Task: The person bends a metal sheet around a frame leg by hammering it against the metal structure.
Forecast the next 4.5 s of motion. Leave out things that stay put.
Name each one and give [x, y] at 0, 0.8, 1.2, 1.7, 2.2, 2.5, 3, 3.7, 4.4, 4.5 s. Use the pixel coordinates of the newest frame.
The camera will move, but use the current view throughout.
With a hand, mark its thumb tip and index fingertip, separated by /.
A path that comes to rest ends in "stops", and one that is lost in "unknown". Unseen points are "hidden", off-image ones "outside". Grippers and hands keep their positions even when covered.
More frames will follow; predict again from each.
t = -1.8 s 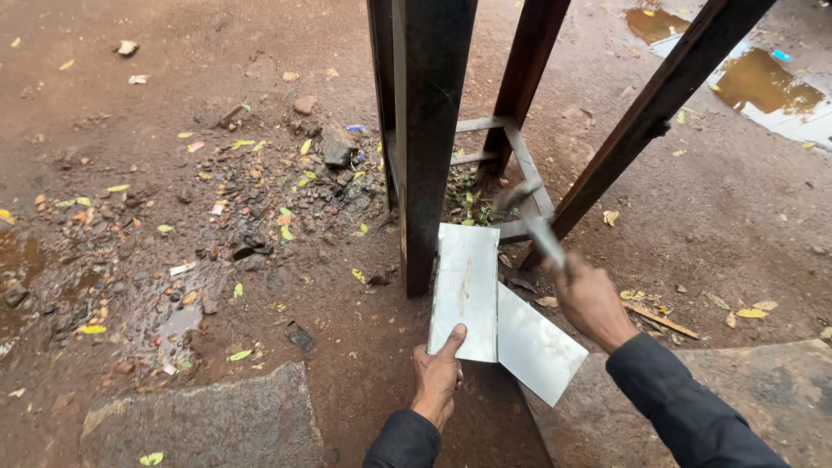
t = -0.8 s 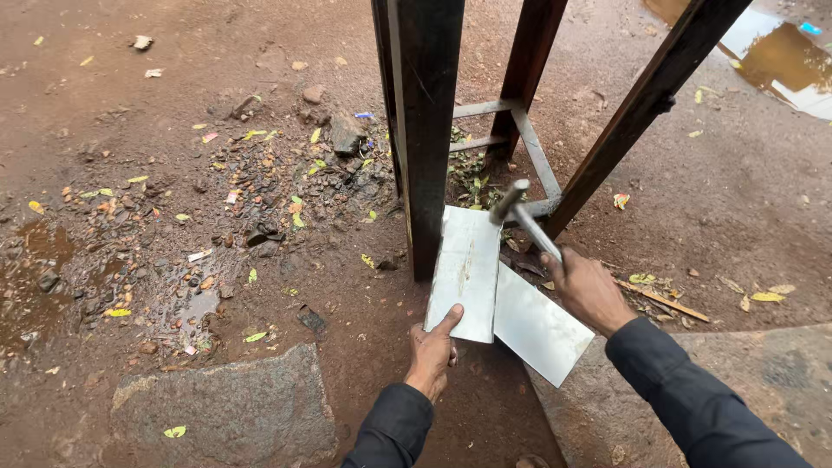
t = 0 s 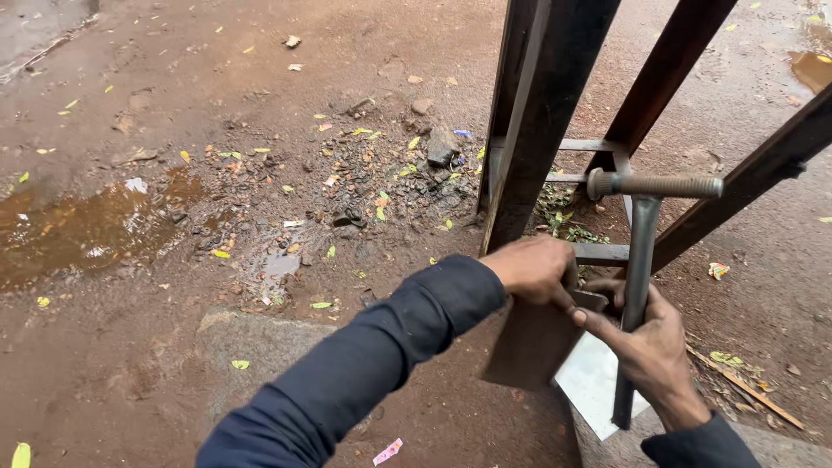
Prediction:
metal sheet: [539, 335] [584, 299] [545, 280] [538, 285] [543, 283] [537, 280] [536, 285] [533, 287] stops
bolt-headed metal hammer: [638, 279] [701, 278] [672, 313] [608, 248] [617, 235] [603, 247] [611, 231] [600, 244] [606, 251] [607, 256]
left hand: [572, 311]/[564, 288] [543, 307]/[534, 310] [518, 264]/[501, 282] [517, 262]/[491, 282] [514, 259]/[488, 278] [515, 259]/[487, 276] [511, 261]/[483, 276] [511, 263]/[482, 279] [509, 266]/[479, 285] [510, 270]/[479, 287]
right hand: [577, 317]/[598, 294] [649, 264]/[662, 274] [652, 321]/[650, 319] [607, 257]/[612, 280] [622, 256]/[630, 271] [596, 260]/[616, 272] [618, 249]/[632, 264] [604, 260]/[626, 269] [607, 272]/[625, 289] [608, 273]/[627, 289]

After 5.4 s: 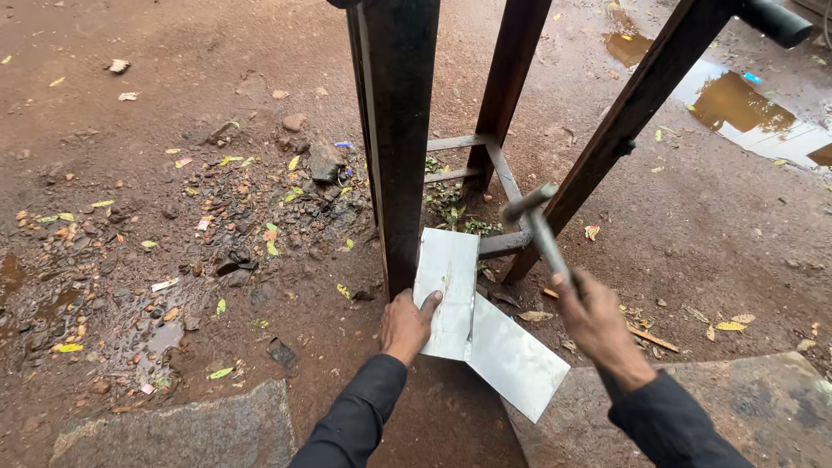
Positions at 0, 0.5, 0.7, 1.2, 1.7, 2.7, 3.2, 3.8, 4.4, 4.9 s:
metal sheet: [446, 294] [450, 298] [446, 293] [451, 291] [452, 296] [450, 297] [456, 277] [456, 262] [455, 250] [453, 248]
bolt-headed metal hammer: [553, 257] [540, 247] [577, 229] [531, 252] [542, 222] [548, 254] [537, 268] [519, 234] [516, 259] [536, 268]
left hand: [440, 295]/[418, 302] [443, 300]/[420, 306] [441, 296]/[417, 303] [442, 295]/[418, 301] [441, 300]/[416, 307] [442, 299]/[414, 309] [447, 299]/[447, 303] [452, 284]/[454, 295] [450, 275]/[451, 285] [450, 273]/[450, 282]
right hand: [559, 278]/[554, 289] [547, 269]/[552, 273] [531, 273]/[540, 277] [525, 267]/[536, 276] [546, 249]/[558, 257] [550, 273]/[556, 284] [541, 290]/[546, 287] [525, 251]/[529, 261] [532, 276]/[542, 280] [543, 301]/[552, 311]

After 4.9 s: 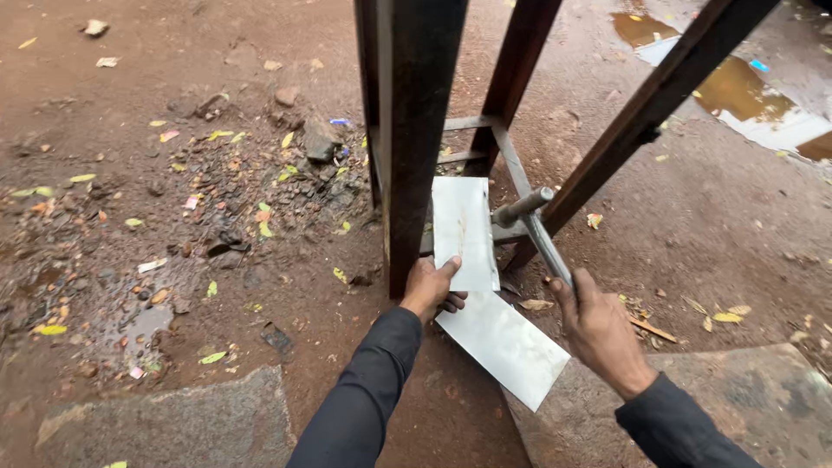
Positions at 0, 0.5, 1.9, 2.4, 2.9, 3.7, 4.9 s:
metal sheet: [464, 234] [485, 246] [476, 242] [471, 253] [471, 257] [473, 266] [480, 268]
bolt-headed metal hammer: [551, 255] [548, 248] [476, 252] [491, 229] [503, 221] [514, 213] [504, 272]
left hand: [461, 258]/[459, 268] [478, 276]/[475, 277] [449, 264]/[451, 280] [446, 276]/[449, 293] [443, 281]/[447, 295] [442, 288]/[443, 304] [445, 295]/[441, 304]
right hand: [559, 288]/[566, 299] [559, 276]/[558, 284] [491, 271]/[503, 276] [503, 252]/[513, 252] [511, 247]/[520, 250] [517, 232]/[527, 240] [511, 291]/[521, 297]

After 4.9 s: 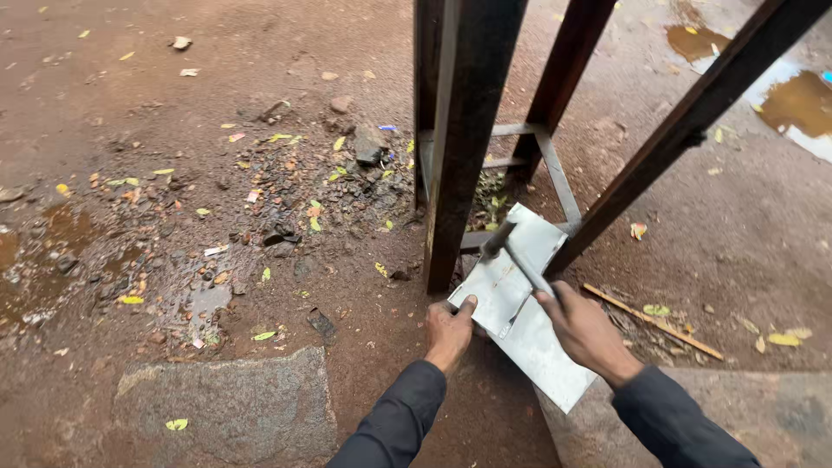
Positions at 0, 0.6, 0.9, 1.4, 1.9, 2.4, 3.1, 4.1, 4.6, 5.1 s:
metal sheet: [507, 269] [606, 340] [669, 387] [777, 457] outside outside outside outside hidden hidden
metal sheet: [543, 354] [543, 354] [543, 354] [543, 354] [543, 354] [522, 348] [549, 370] [506, 311] [455, 165] [445, 156]
bolt-headed metal hammer: [530, 273] outside outside outside outside hidden hidden hidden hidden hidden
left hand: [472, 295]/[468, 304] [530, 411]/[546, 390] outside/[596, 454] outside outside/[484, 451] [458, 467]/[454, 454] [463, 406]/[458, 394] [466, 334]/[464, 318] [422, 168]/[419, 172] [464, 123]/[442, 106]
right hand: [538, 293]/[548, 300] outside outside [741, 462]/[751, 449] [786, 463]/outside [518, 388]/[540, 304] [545, 417]/[583, 321] [564, 315]/[563, 299] [518, 143]/[513, 132] [502, 138]/[498, 124]

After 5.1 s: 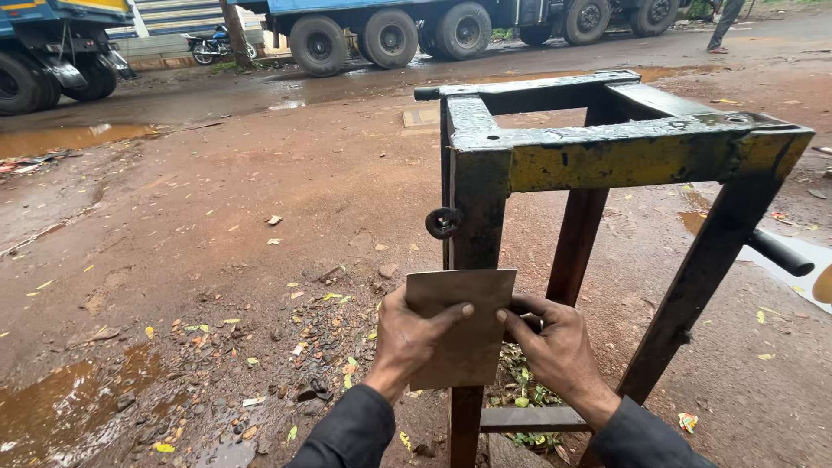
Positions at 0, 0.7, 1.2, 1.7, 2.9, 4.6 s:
metal sheet: [458, 329] [447, 395] [440, 446] [454, 372] [456, 304] [475, 312]
left hand: [466, 310]/[452, 294] [477, 395]/[417, 332] [375, 313]/[480, 302] [454, 344]/[456, 332] [458, 283]/[458, 278] [475, 293]/[475, 288]
right hand: [504, 319]/[502, 307] [463, 434]/[466, 400] [530, 457]/[511, 431] [500, 392]/[498, 376] [489, 295]/[493, 275] [651, 401]/[655, 397]

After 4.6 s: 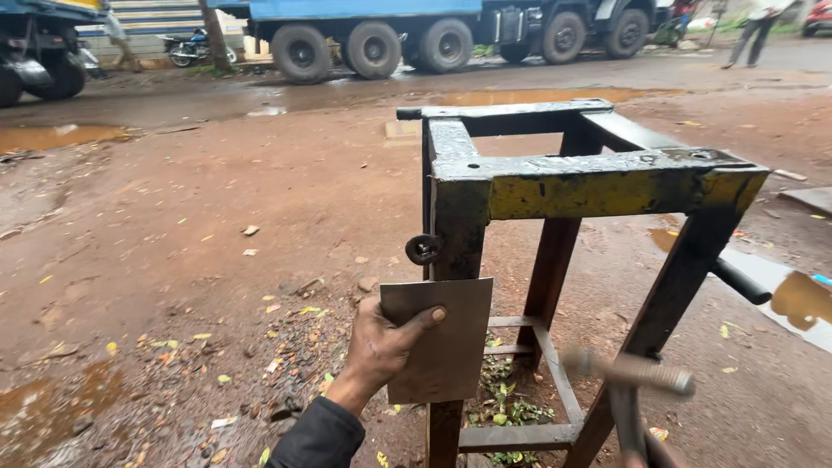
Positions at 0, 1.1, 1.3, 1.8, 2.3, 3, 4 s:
metal sheet: [437, 341] [428, 324] [422, 324] [423, 326] [420, 315] [418, 319] [420, 323]
bolt-headed metal hammer: [629, 426] [510, 337] [561, 338] [570, 308] [551, 313] [535, 312] [526, 307]
left hand: [440, 313]/[440, 306] [430, 299]/[427, 297] [425, 299]/[420, 296] [423, 304]/[418, 299] [424, 290]/[418, 273] [426, 292]/[423, 283] [427, 293]/[423, 282]
right hand: [609, 409]/[613, 403] [520, 351]/[500, 359] [528, 335]/[509, 352] [557, 316]/[529, 341] [554, 321]/[523, 340] [552, 299]/[536, 329] [520, 307]/[513, 331]

